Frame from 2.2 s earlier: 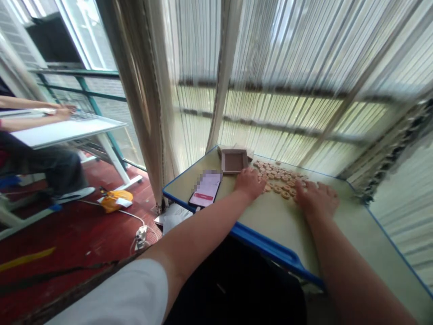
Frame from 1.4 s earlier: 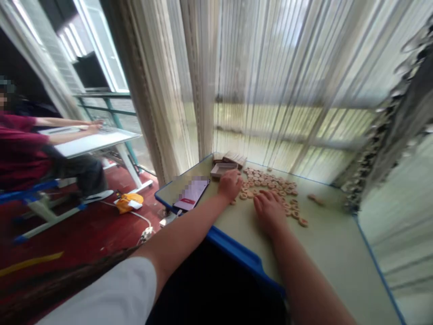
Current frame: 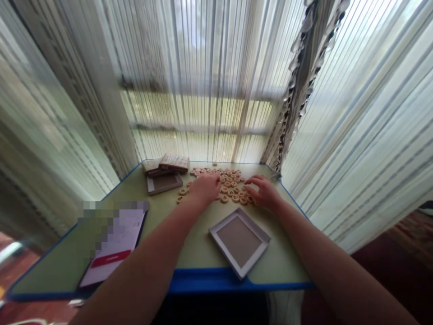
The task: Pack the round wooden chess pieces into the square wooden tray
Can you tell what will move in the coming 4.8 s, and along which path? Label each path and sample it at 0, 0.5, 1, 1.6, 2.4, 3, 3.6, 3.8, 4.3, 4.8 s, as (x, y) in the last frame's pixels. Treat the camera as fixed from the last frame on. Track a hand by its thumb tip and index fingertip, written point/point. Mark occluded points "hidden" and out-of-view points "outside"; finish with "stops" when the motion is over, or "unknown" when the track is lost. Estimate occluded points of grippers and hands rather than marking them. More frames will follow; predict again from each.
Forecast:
left hand: (219, 186)/(217, 188) (220, 190)/(215, 190) (219, 193)/(216, 195) (217, 192)/(218, 189) (218, 189)/(218, 190) (221, 191)/(218, 193) (220, 192)/(220, 193) (221, 192)/(221, 192) (222, 193)/(223, 193) (225, 195)/(225, 196)
right hand: (246, 186)/(244, 184) (243, 193)/(239, 186) (258, 183)/(255, 181) (253, 186)/(253, 187) (252, 186)/(252, 190) (251, 187)/(250, 184) (251, 188)/(251, 188) (250, 189)/(250, 188) (251, 187)/(250, 187) (249, 185)/(249, 186)

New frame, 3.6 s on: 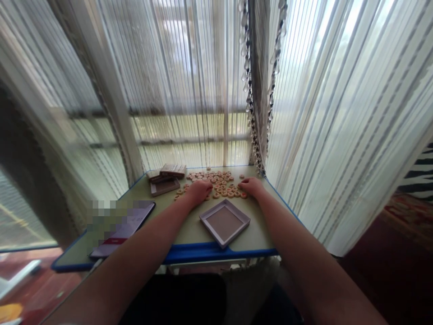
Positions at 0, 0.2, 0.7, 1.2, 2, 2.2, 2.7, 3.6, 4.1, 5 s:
square shallow tray with white rim: (225, 222) (225, 222) (225, 222) (225, 222) (225, 222) (225, 222) (225, 223) (191, 190) (215, 210) (214, 220)
left hand: (212, 189)/(212, 190) (212, 189)/(213, 190) (214, 189)/(215, 190) (216, 190)/(217, 192) (221, 186)/(216, 193) (221, 185)/(217, 193) (223, 204)/(229, 197) (205, 174)/(211, 184) (210, 185)/(215, 193) (205, 187)/(207, 189)
right hand: (240, 185)/(241, 185) (239, 185)/(240, 184) (239, 184)/(239, 184) (238, 182)/(239, 183) (240, 184)/(239, 181) (240, 180)/(239, 179) (233, 185)/(235, 182) (245, 175)/(248, 174) (243, 176)/(246, 175) (219, 205)/(217, 204)

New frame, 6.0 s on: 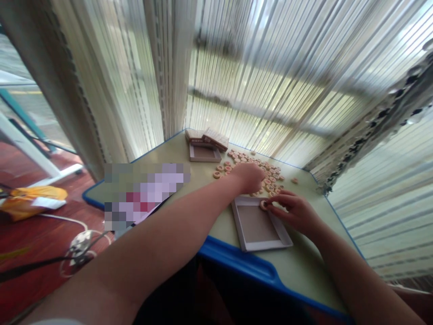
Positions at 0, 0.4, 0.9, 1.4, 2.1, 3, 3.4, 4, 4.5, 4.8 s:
square shallow tray with white rim: (260, 224) (260, 224) (260, 224) (260, 224) (260, 224) (260, 224) (254, 223) (250, 223) stops
smartphone with lit screen: (147, 196) (147, 196) (147, 196) (162, 196) (176, 188) (173, 181) stops
round wooden chess piece: (264, 205) (267, 211) (267, 211) (267, 211) (267, 211) (267, 211) (267, 211) (267, 211) (266, 215) (267, 215)
left hand: (258, 182)/(259, 181) (270, 196)/(267, 193) (268, 171)/(262, 176) (191, 190)/(178, 172) (199, 171)/(187, 162) (267, 188)/(257, 189) (256, 202)/(255, 201) (261, 207)/(259, 206) (266, 219)/(269, 208) (265, 224)/(269, 215)
right hand: (270, 206)/(267, 205) (285, 193)/(284, 194) (277, 205)/(271, 195) (280, 203)/(272, 202) (264, 206)/(258, 195) (272, 196)/(266, 195) (283, 189)/(278, 187) (285, 184)/(281, 184) (282, 190)/(280, 188) (286, 186)/(286, 186)

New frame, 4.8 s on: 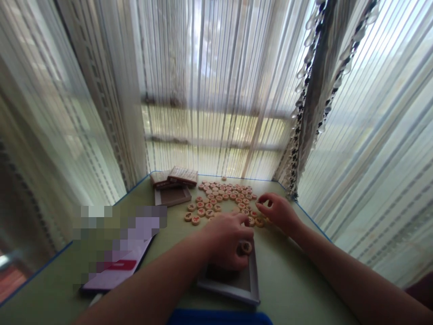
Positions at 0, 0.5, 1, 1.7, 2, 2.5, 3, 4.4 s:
square shallow tray with white rim: (230, 268) (238, 264) (239, 263) (239, 261) (239, 261) (240, 261) (240, 262) (233, 261)
round wooden chess piece: (246, 246) hidden hidden (240, 229) (240, 229) (240, 228) (240, 228) (247, 241)
round wooden chess piece: hidden hidden (241, 233) (246, 238) (245, 239) (246, 239) (246, 239) (246, 254)
left hand: (246, 259)/(249, 245) (242, 238)/(238, 233) (236, 236)/(237, 231) (237, 232)/(235, 229) (238, 232)/(235, 230) (237, 233)/(236, 229) (238, 233)/(235, 229) (218, 205)/(221, 198)
right hand: (259, 204)/(259, 204) (254, 208)/(254, 205) (250, 242)/(243, 238) (254, 244)/(248, 238) (251, 244)/(247, 235) (253, 243)/(247, 237) (251, 242)/(248, 236) (246, 215)/(242, 204)

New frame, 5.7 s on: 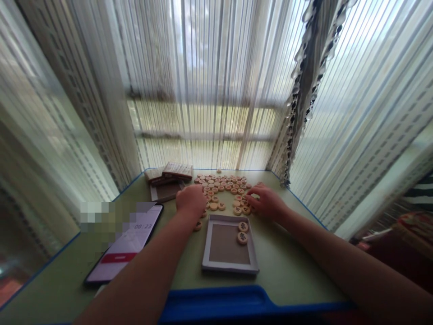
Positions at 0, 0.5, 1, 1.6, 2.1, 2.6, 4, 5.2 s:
left hand: (199, 194)/(201, 193) (192, 185)/(197, 181) (200, 196)/(202, 197) (197, 192)/(201, 186) (195, 193)/(201, 188) (203, 193)/(204, 192) (209, 194)/(205, 195) (218, 194)/(218, 187)
right hand: (246, 196)/(246, 198) (240, 207)/(236, 207) (244, 202)/(237, 201) (253, 192)/(247, 192) (240, 204)/(235, 204) (237, 209)/(236, 207) (246, 200)/(242, 201) (257, 188)/(254, 190)

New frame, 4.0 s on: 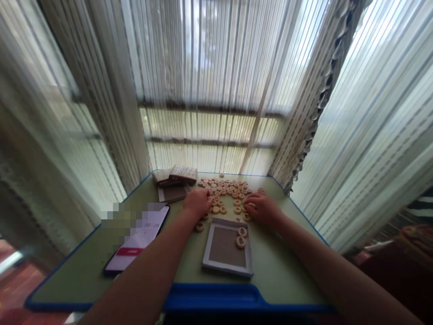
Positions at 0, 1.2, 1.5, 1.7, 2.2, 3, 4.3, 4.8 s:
left hand: (212, 198)/(209, 198) (221, 199)/(220, 191) (225, 202)/(221, 196) (225, 200)/(221, 201) (216, 199)/(219, 198) (240, 247)/(242, 227) (245, 243)/(238, 229) (239, 236)/(235, 228)
right hand: (246, 206)/(243, 207) (258, 194)/(255, 196) (256, 194)/(254, 197) (256, 194)/(254, 196) (247, 201)/(244, 200) (257, 201)/(251, 199) (250, 201)/(249, 197) (245, 211)/(246, 211)

